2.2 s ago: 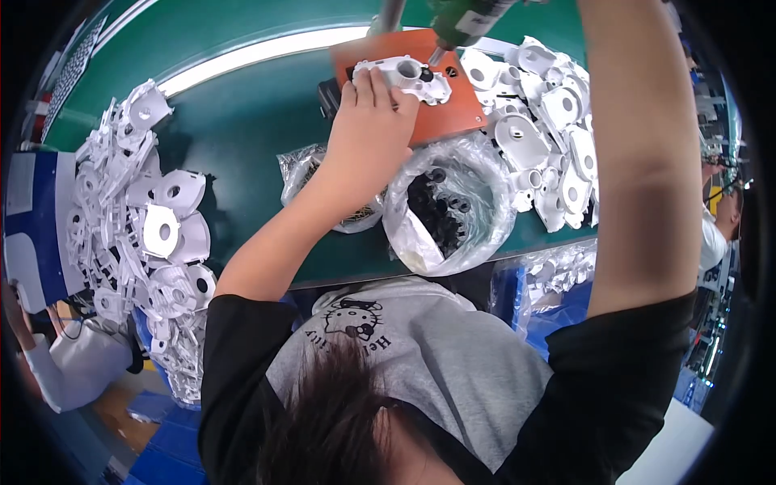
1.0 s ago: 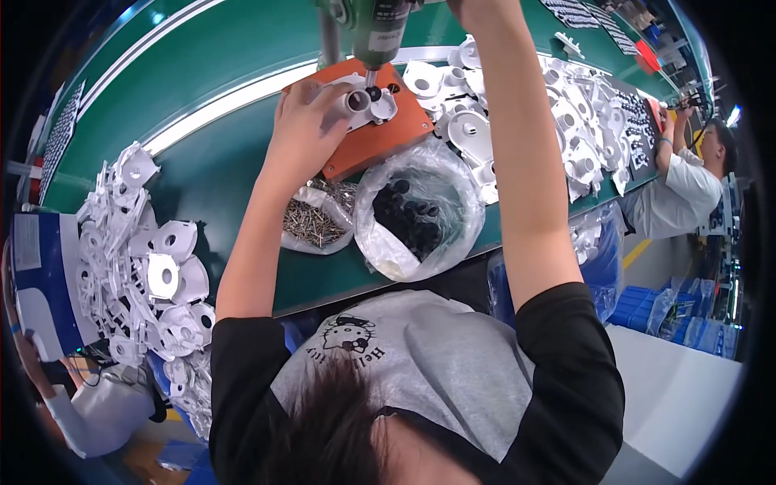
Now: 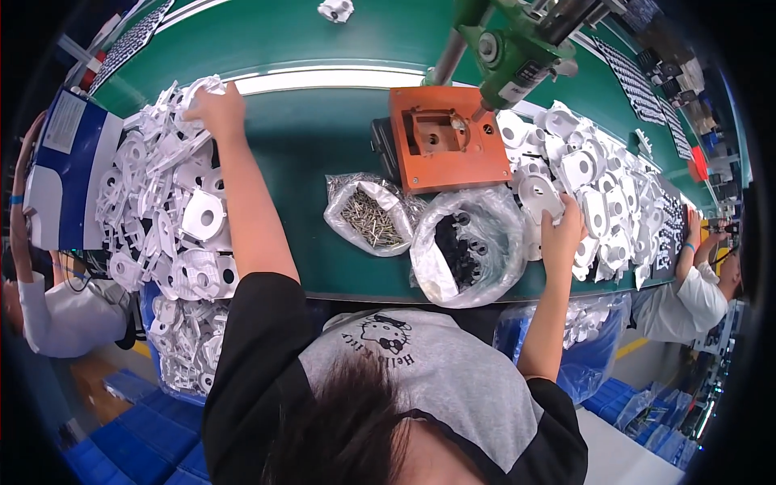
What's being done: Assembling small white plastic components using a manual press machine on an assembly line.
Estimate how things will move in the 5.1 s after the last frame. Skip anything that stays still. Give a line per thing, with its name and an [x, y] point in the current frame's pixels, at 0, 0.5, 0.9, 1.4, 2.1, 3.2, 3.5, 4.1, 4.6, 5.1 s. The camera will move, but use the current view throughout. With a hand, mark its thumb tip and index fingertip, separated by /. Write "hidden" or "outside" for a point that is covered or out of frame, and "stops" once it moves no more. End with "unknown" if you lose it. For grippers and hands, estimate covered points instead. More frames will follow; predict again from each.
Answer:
white plastic housing with tube: [541, 199] [559, 204] [569, 179] [493, 176] [495, 159] [441, 130] [449, 130] [445, 126] [446, 132] [447, 132]
white plastic cover with hole: [209, 92] [244, 65] [492, 155] [487, 172] [505, 180] hidden hidden hidden hidden hidden
small black plastic insert: hidden hidden hidden hidden hidden hidden [492, 224] [460, 126] stops
left hand: [223, 84]/[192, 92] [239, 70]/[232, 71] [449, 124]/[455, 106] [455, 121]/[479, 134] [483, 159]/[469, 115] [435, 109]/[448, 94] [433, 140]/[430, 109] [443, 182]/[441, 144] [431, 133]/[429, 125] [432, 134]/[434, 129]
right hand: [545, 212]/[560, 192] [582, 202]/[573, 184] [577, 208]/[589, 181] [464, 226]/[478, 194] [513, 217]/[522, 184] [472, 246]/[473, 240] [496, 226]/[493, 207] [466, 132]/[466, 125] [461, 157]/[463, 146] [361, 211]/[360, 198]

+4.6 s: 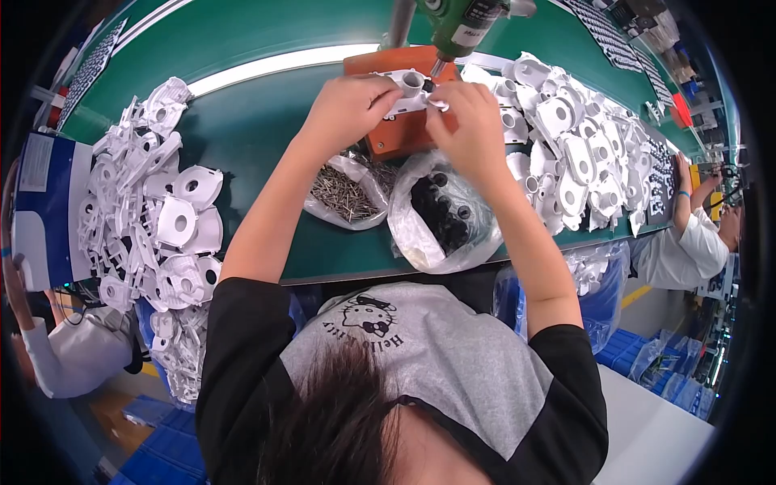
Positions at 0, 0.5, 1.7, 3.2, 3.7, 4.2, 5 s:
white plastic housing with tube: [409, 91] [405, 90] [401, 89] [392, 82] [416, 77] [435, 74] [464, 91]
left hand: [394, 95]/[392, 88] [394, 96]/[397, 91] [414, 148]/[410, 109] [415, 148]/[409, 106] [421, 149]/[415, 109] [414, 149]/[404, 109] [390, 104]/[399, 72]
right hand: [428, 115]/[429, 103] [335, 186]/[332, 173] [453, 123]/[453, 110] [457, 53]/[453, 47] outside [699, 205]/[684, 180] outside

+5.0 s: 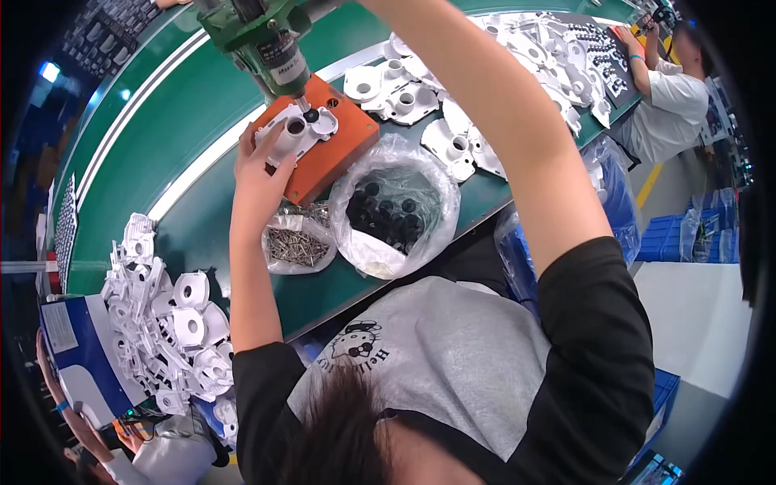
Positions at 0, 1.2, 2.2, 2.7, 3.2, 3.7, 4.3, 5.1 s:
white plastic housing with tube: [295, 131] [173, 98] stops
white plastic housing with tube: [450, 147] [442, 138] [351, 121] [355, 140] [363, 154] [286, 148] [296, 139] [297, 134]
white plastic cover with hole: [139, 229] [134, 237] [323, 131] [326, 146] [343, 165] hidden hidden hidden
left hand: [287, 158]/[280, 127] [144, 225]/[125, 244] [333, 157]/[310, 117] [347, 167]/[312, 120] [358, 166]/[333, 125] [267, 133]/[267, 132] [272, 122]/[274, 114] [294, 162]/[291, 155]
right hand: outside [457, 147]/[451, 127] [370, 132]/[360, 102] [372, 143]/[374, 134] [370, 139]/[387, 100] [425, 143]/[420, 138] [373, 197]/[369, 186] [384, 136]/[371, 125]

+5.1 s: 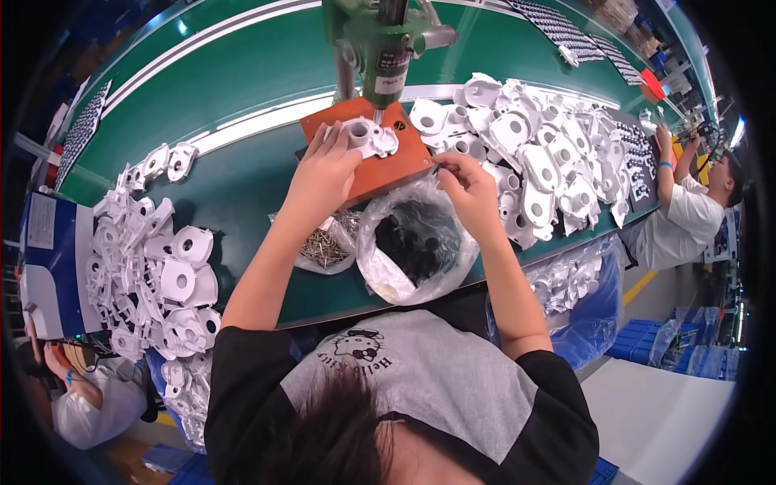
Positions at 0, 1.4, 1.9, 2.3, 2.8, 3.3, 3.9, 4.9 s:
white plastic housing with tube: [364, 137] [366, 132] [380, 131] [380, 131] [372, 132] [373, 133] [371, 134] [381, 132]
small black plastic insert: [435, 167] [375, 128] stops
small metal pin: hidden hidden hidden hidden [374, 163] [383, 122] [380, 124] hidden
right hand: [440, 173]/[433, 159] [376, 138]/[384, 134] [326, 249]/[324, 243] [326, 246]/[319, 240] [387, 166]/[379, 158] [386, 121]/[391, 119] [382, 123]/[386, 119] outside

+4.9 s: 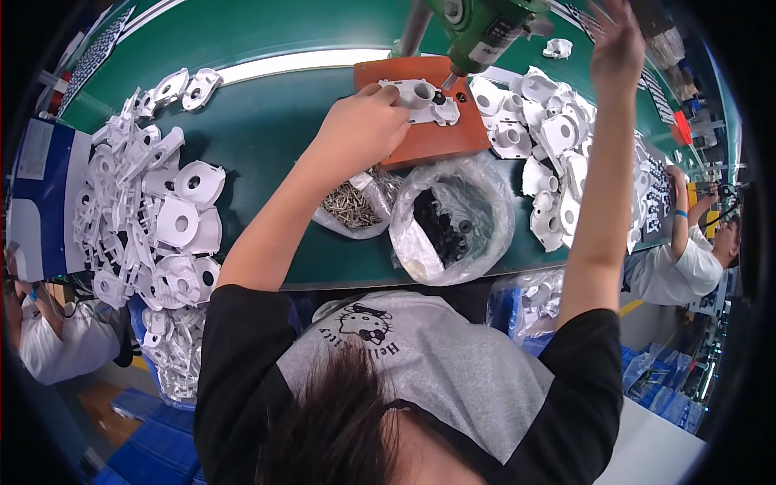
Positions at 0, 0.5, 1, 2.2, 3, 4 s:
metal press lever: hidden hidden [559, 110] outside stops
white plastic housing with tube: [421, 101] [410, 102] [411, 102] [365, 26] [514, 47] [514, 47]
white plastic housing with tube: hidden hidden hidden [565, 208] [570, 200] [514, 148]
white plastic cover with hole: [201, 89] [201, 89] [201, 89] [201, 89] [201, 91] [517, 139]
left hand: [398, 125]/[396, 116] [394, 135]/[390, 125] [393, 136]/[390, 120] [300, 36]/[277, 23] [228, 89]/[202, 81] [503, 212]/[519, 93]

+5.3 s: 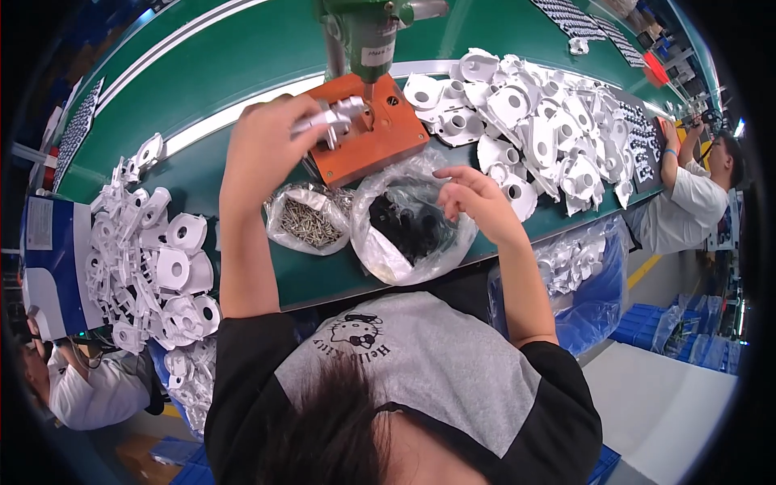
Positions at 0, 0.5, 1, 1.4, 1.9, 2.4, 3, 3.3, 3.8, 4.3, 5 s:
white plastic housing with tube: [330, 119] [353, 125] [360, 115] [352, 116] [350, 117] [355, 117] [356, 119] [358, 118] [358, 117] [355, 118] [351, 120]
small black plastic insert: hidden [429, 219] [431, 195] [402, 109] [373, 112] stops
small metal pin: hidden hidden hidden hidden hidden hidden hidden [304, 218] [392, 101] [372, 101] hidden
left hand: [324, 128]/[318, 116] [344, 135]/[338, 123] [352, 137]/[348, 131] [347, 144]/[348, 133] [330, 126]/[333, 125] [333, 120]/[322, 84] [339, 119]/[298, 91] stops
right hand: [450, 185]/[434, 176] [429, 225]/[432, 214] [434, 208]/[427, 195] [408, 116]/[409, 108] [372, 122]/[374, 116] [365, 135]/[369, 116] [319, 229]/[314, 219] [313, 221]/[317, 214] [403, 103]/[397, 90] [375, 100]/[382, 92] [380, 139]/[377, 112]

